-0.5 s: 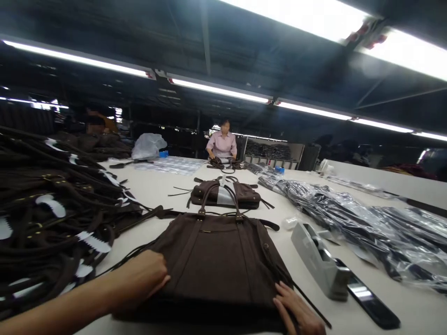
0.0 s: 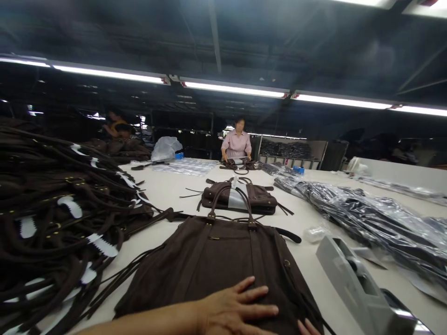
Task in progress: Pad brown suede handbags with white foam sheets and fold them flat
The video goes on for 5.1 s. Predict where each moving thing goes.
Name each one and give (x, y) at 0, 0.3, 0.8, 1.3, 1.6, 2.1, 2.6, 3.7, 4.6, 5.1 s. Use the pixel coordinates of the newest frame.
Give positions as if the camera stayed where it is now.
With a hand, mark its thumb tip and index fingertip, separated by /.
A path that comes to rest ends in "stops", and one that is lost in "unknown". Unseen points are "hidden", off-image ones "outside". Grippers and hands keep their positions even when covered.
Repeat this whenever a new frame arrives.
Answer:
brown suede handbag: (220, 274) (219, 277) (206, 277) (221, 266) (227, 265) (226, 253) (212, 272) (210, 272) (216, 267) (214, 265)
left hand: outside/(281, 334) outside/(279, 331) outside/(281, 330) outside/(278, 329) outside/(273, 327) outside/(274, 326) outside outside outside/(281, 333) outside/(276, 329)

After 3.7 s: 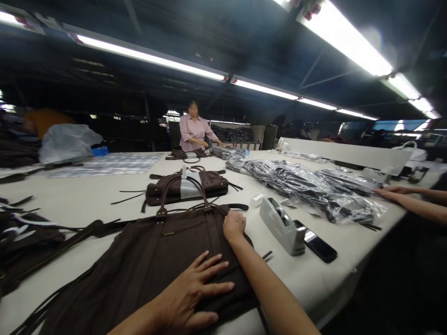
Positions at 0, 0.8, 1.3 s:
brown suede handbag: (164, 270) (170, 262) (168, 262)
left hand: (214, 326)/(234, 288) (214, 310)/(234, 284) (211, 311)/(231, 284)
right hand: (229, 217)/(229, 217) (227, 210)/(230, 209) (227, 210)/(229, 208)

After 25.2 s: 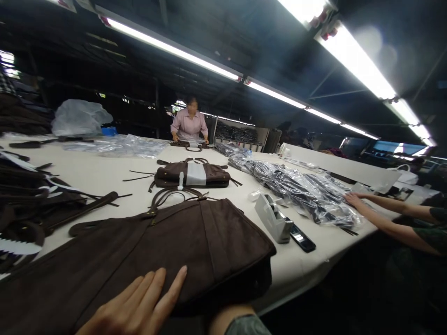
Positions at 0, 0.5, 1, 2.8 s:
brown suede handbag: hidden (162, 250) (159, 256) (161, 262)
white foam sheet: hidden outside outside (179, 264)

